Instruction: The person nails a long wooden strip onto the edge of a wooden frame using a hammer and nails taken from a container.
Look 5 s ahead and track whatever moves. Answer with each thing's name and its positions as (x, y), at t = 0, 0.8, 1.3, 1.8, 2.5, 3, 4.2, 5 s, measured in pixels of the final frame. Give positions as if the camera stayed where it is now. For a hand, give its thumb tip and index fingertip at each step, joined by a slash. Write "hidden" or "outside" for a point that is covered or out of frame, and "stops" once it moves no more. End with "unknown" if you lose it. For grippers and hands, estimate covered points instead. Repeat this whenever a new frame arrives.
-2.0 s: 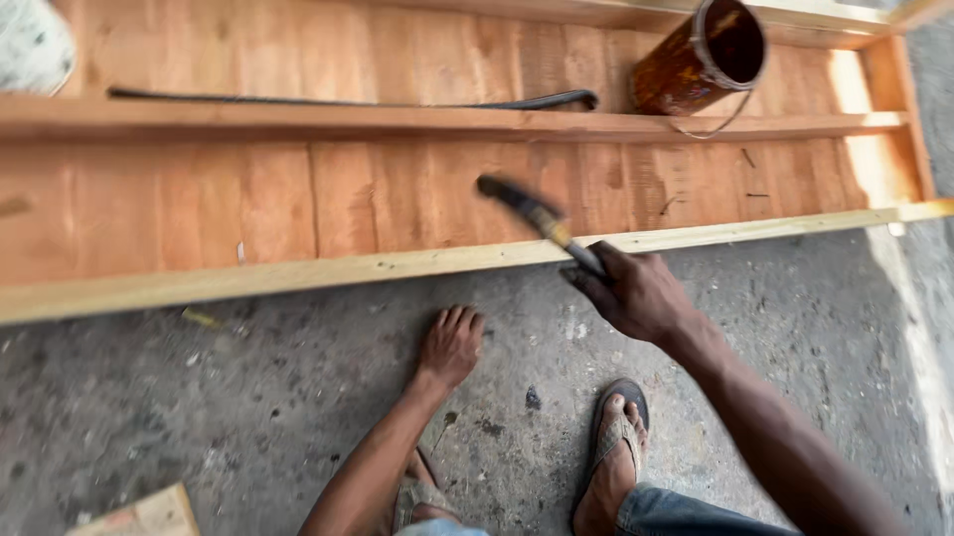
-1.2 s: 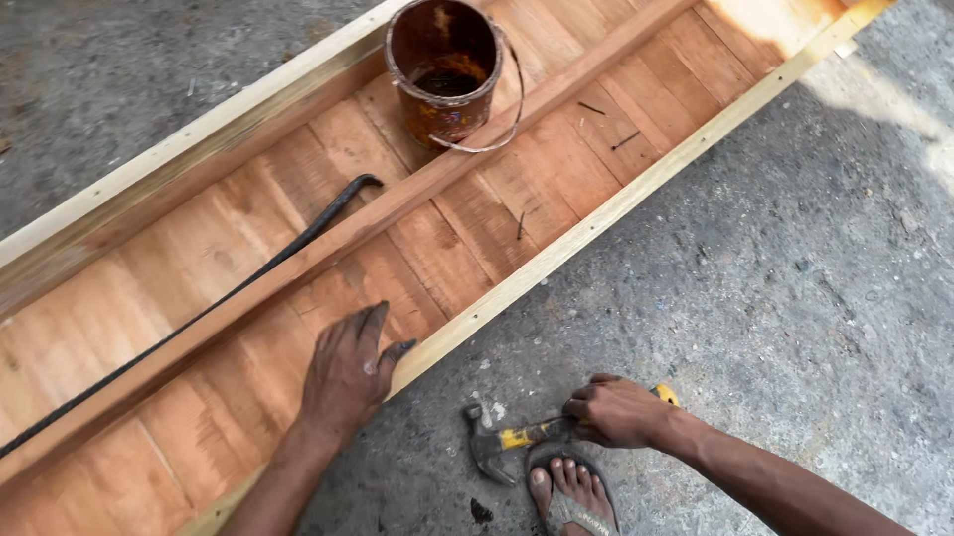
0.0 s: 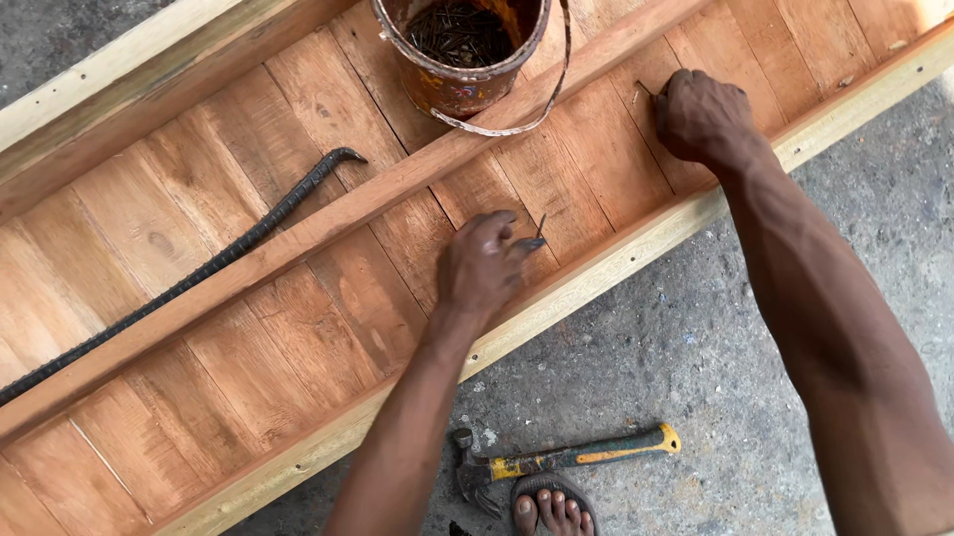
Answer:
claw hammer with yellow and black handle: (510, 467) hidden hidden hidden hidden hidden (440, 452) outside
rusty brown can with wire handle: (459, 45) outside (433, 73) (109, 454) outside outside stops
left hand: (531, 249)/(515, 221) (407, 84)/(403, 88) (371, 90)/(384, 109) outside/(20, 457) outside outside outside outside
right hand: (654, 80)/(672, 96) (458, 128)/(479, 83) (472, 138)/(469, 141) outside/(161, 512) (37, 448)/(54, 437) outside (448, 453)/(470, 433) outside

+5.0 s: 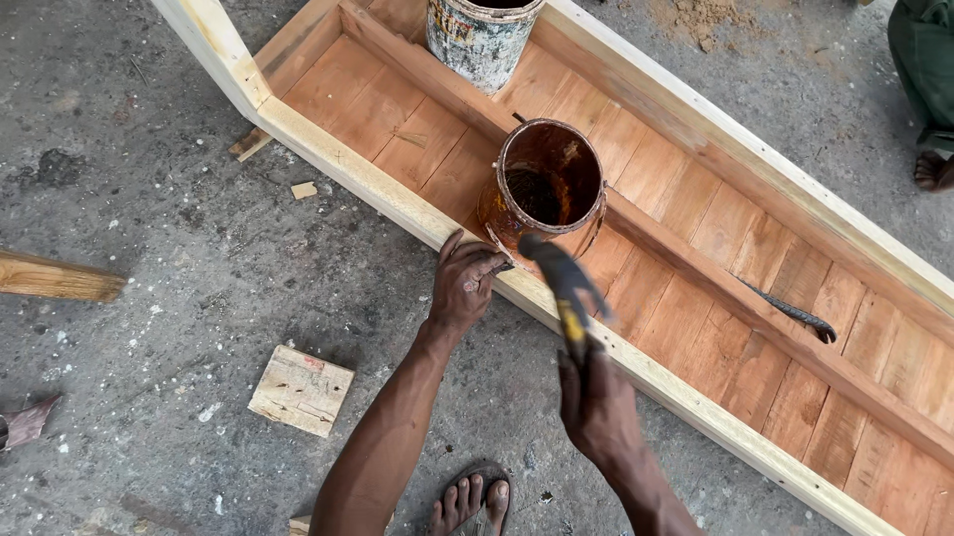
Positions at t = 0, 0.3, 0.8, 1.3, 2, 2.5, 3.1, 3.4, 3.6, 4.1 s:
claw hammer with yellow and black handle: (571, 320) (589, 325) (761, 401) (680, 346) (547, 301) (581, 283) (618, 454) (572, 397) (558, 391) (556, 405)
left hand: (485, 268)/(509, 253) (488, 268)/(506, 258) (464, 266)/(462, 223) (464, 263)/(466, 223) (468, 273)/(465, 240) (457, 252)/(461, 221) (550, 175)/(551, 183) (539, 194)/(537, 206) (530, 203)/(526, 212) (593, 156)/(590, 158)
right hand: (559, 363)/(569, 362) (576, 362)/(580, 339) (654, 388)/(637, 391) (624, 371)/(609, 395) (557, 355)/(563, 350) (574, 339)/(581, 342) (678, 460)/(686, 460) (627, 398)/(631, 394) (605, 369)/(612, 371) (597, 380)/(596, 375)

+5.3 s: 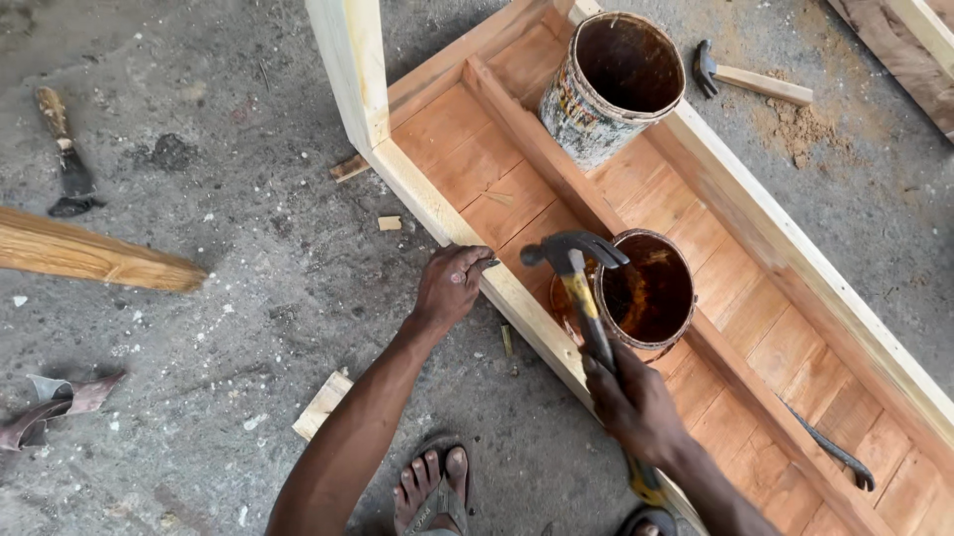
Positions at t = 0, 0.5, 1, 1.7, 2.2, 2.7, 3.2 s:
claw hammer with yellow and black handle: (580, 295) (528, 308) (558, 336) (568, 300) (526, 346) (462, 364) (489, 332)
left hand: (480, 260)/(492, 250) (474, 266)/(487, 256) (464, 263)/(474, 230) (491, 267)/(489, 237) (452, 249)/(462, 224) (458, 252)/(469, 215) (459, 249)/(470, 215)
right hand: (589, 364)/(585, 373) (542, 364)/(553, 367) (568, 380)/(570, 371) (568, 356)/(556, 339) (551, 396)/(552, 366) (513, 392)/(518, 375) (520, 383)/(528, 349)

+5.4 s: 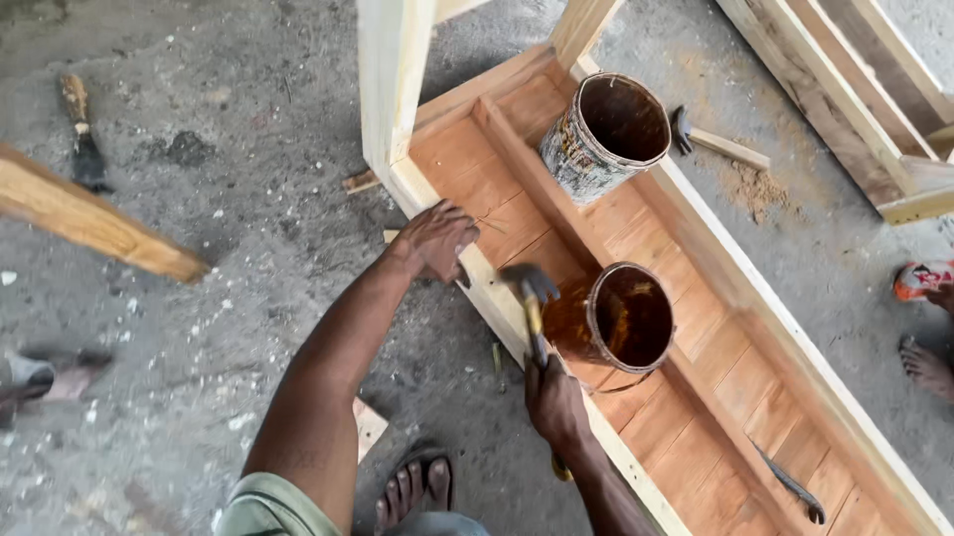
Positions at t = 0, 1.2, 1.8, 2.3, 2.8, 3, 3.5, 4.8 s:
claw hammer with yellow and black handle: (534, 317) (467, 426) (436, 402) (437, 403) (458, 397) (484, 344) (481, 197) (507, 220)
thin steel nail: hidden hidden (626, 334) (653, 291) (402, 181) (415, 171) (423, 187) (426, 187)
left hand: (454, 270)/(463, 251) (587, 321)/(585, 321) (629, 310)/(652, 308) (648, 284)/(665, 291) (400, 186)/(402, 176) (406, 173)/(409, 165) (416, 183)/(419, 182) (459, 215)/(403, 192)
right hand: (536, 367)/(541, 372) (471, 445)/(481, 431) (473, 441)/(480, 433) (472, 440)/(482, 435) (472, 432)/(478, 436) (476, 389)/(466, 391) (480, 250)/(481, 249) (505, 268)/(492, 280)

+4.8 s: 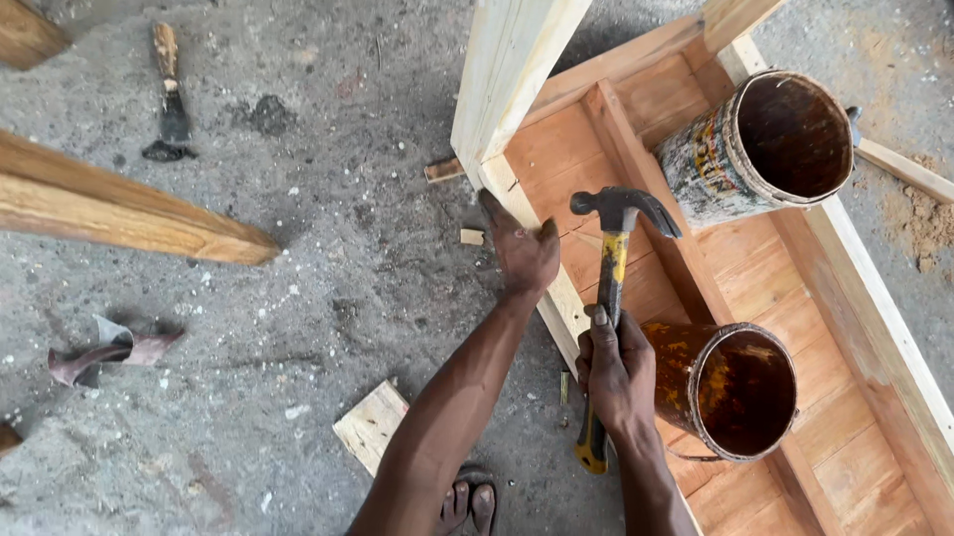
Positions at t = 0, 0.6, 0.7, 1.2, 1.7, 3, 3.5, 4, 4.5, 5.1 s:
claw hammer with yellow and black handle: (614, 256) (473, 355) (461, 345) (476, 303) (695, 230) (577, 224) (581, 242) (630, 281) (559, 243) (665, 183)
left hand: (551, 228)/(490, 191) (490, 149)/(507, 143) (494, 156)/(514, 145) (500, 163)/(499, 147) (498, 158)/(499, 150) (492, 169)/(510, 151) (479, 172)/(491, 157) (560, 274)/(501, 222) (558, 277)/(510, 228) (558, 277)/(495, 219)
right hand: (601, 316)/(581, 323) (514, 409)/(516, 374) (503, 394)/(501, 356) (513, 350)/(506, 314) (644, 312)/(633, 275) (576, 283)/(575, 285) (571, 299)/(577, 310) (583, 309)/(577, 322) (560, 313)/(569, 324) (612, 269)/(585, 283)

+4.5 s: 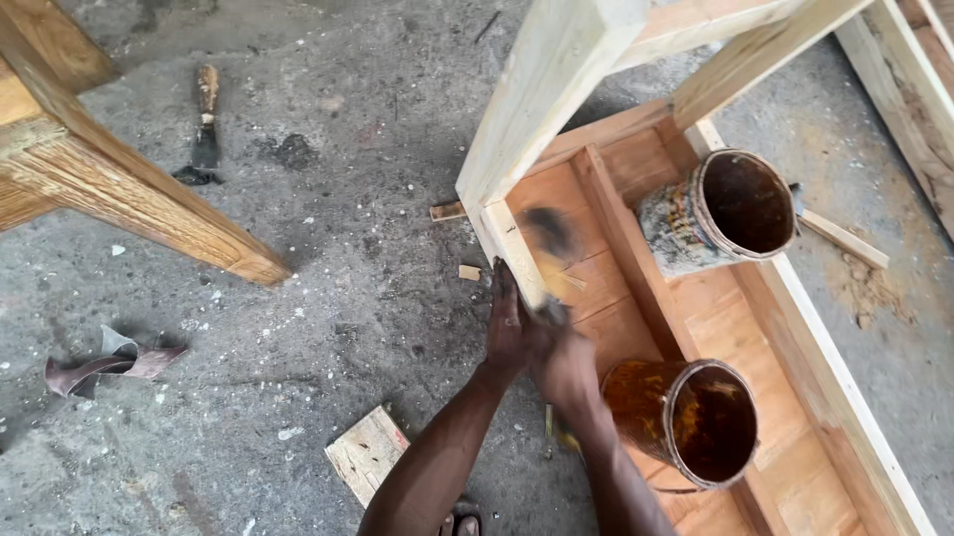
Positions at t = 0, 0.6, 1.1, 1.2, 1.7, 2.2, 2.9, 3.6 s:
claw hammer with yellow and black handle: (552, 277) (647, 225) (663, 308) (560, 285) (557, 265) outside outside (525, 461)
rusty brown can with wire handle: (686, 418) (686, 418) (686, 418) (686, 418) (686, 418) (686, 418) (401, 378) (175, 423)
left hand: (550, 307)/(508, 262) (551, 307)/(494, 253) (559, 315)/(486, 241) (559, 307)/(487, 238) (550, 297)/(496, 229) (659, 385)/(630, 321) (339, 431)/(346, 429) outside
right hand: (551, 340)/(559, 351) (603, 294)/(579, 307) (585, 311)/(575, 326) (561, 319)/(559, 323) (552, 298)/(562, 317) outside outside (548, 521)/(553, 488)

